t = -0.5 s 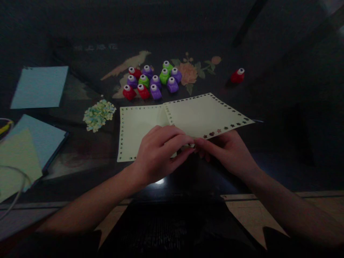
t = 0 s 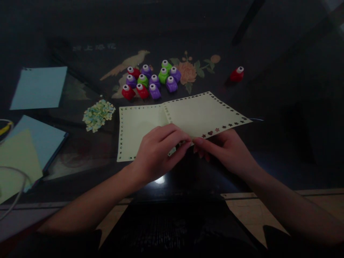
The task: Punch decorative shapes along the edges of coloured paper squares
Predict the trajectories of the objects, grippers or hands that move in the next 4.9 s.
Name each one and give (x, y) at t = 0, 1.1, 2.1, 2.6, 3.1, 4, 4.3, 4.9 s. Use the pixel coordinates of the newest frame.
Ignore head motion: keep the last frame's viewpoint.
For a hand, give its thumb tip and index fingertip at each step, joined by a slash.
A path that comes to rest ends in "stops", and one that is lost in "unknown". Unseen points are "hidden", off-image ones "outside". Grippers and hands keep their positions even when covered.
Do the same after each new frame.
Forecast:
light green paper square with punched border: (203, 115) (200, 115) (202, 115) (209, 111) (249, 108) (263, 119) (259, 118) (255, 127)
left hand: (187, 143)/(189, 143) (186, 144)/(189, 144) (188, 146)/(189, 145) (181, 136)/(183, 137) (187, 136)/(187, 137) (193, 131)/(198, 127) (189, 145)/(198, 134) (219, 125)/(227, 127)
right hand: (193, 140)/(196, 151) (190, 145)/(193, 151) (190, 147)/(192, 150) (199, 137)/(200, 141) (234, 128)/(231, 132) (238, 141)/(233, 146) (236, 141)/(231, 146) (237, 151)/(232, 154)

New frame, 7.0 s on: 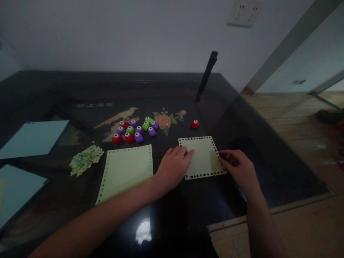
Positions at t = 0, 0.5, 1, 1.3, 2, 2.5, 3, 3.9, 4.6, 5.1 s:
light green paper square with punched border: (202, 156) (200, 155) (194, 159) stops
light green paper square with punched border: (127, 171) (127, 171) (127, 171) (127, 171) (127, 171) (124, 174) (129, 158) (160, 141) (164, 144) (164, 145)
left hand: (188, 162)/(193, 152) (193, 176)/(195, 160) (148, 154)/(157, 144) (115, 155)/(122, 146) (122, 166)/(122, 148) (120, 165)/(120, 151) (122, 162)/(126, 157) (146, 152)/(147, 159) (148, 154)/(148, 161) (148, 155)/(147, 163)
right hand: (220, 158)/(219, 153) (213, 162)/(209, 152) (227, 153)/(227, 143) (171, 155)/(168, 145) (146, 159)/(147, 145) (145, 156)/(145, 151) (152, 142)/(156, 138) (176, 148)/(175, 149) (173, 154)/(172, 153) (173, 153)/(171, 152)

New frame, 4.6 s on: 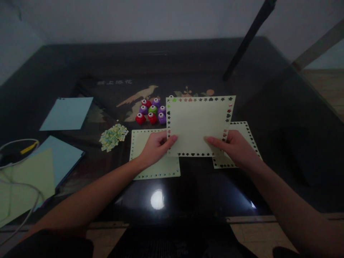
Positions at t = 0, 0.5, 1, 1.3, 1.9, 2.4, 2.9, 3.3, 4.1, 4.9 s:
light green paper square with punched border: (198, 127) (198, 127) (198, 127) (199, 128) (229, 108) (236, 111) (225, 118) (220, 119) (229, 109) (235, 104)
purple craft punch: (176, 112) (176, 112) (176, 112) (176, 112) (176, 112) (176, 112) (176, 112) (177, 114) (184, 132) (189, 136)
left hand: (176, 136)/(175, 144) (176, 137)/(173, 145) (177, 137)/(171, 147) (177, 137)/(168, 148) (178, 136)/(180, 148) (177, 132)/(181, 131) (178, 116)/(174, 108) (180, 121)/(176, 114) (188, 134)/(185, 126) (195, 142)/(188, 132)
right hand: (206, 138)/(202, 138) (206, 138)/(201, 137) (203, 144)/(201, 138) (203, 143)/(200, 139) (227, 125)/(225, 123) (234, 128)/(231, 125) (228, 132)/(222, 134) (224, 133)/(218, 133) (224, 129)/(223, 124) (225, 129)/(224, 124)

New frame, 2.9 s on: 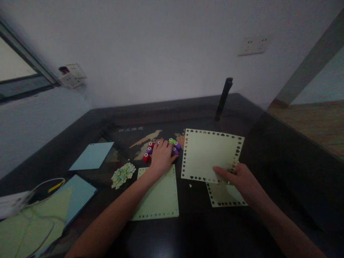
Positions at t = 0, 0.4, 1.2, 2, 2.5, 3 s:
light green paper square with punched border: (211, 156) (208, 157) (213, 148) (216, 144) stops
purple craft punch: (175, 151) (175, 154) (178, 168) (184, 171) stops
left hand: (176, 155)/(173, 148) (177, 159)/(174, 153) (182, 171)/(181, 164) (189, 178)/(184, 169) stops
right hand: (213, 168)/(212, 169) (211, 169)/(209, 169) (212, 166)/(212, 161) stops

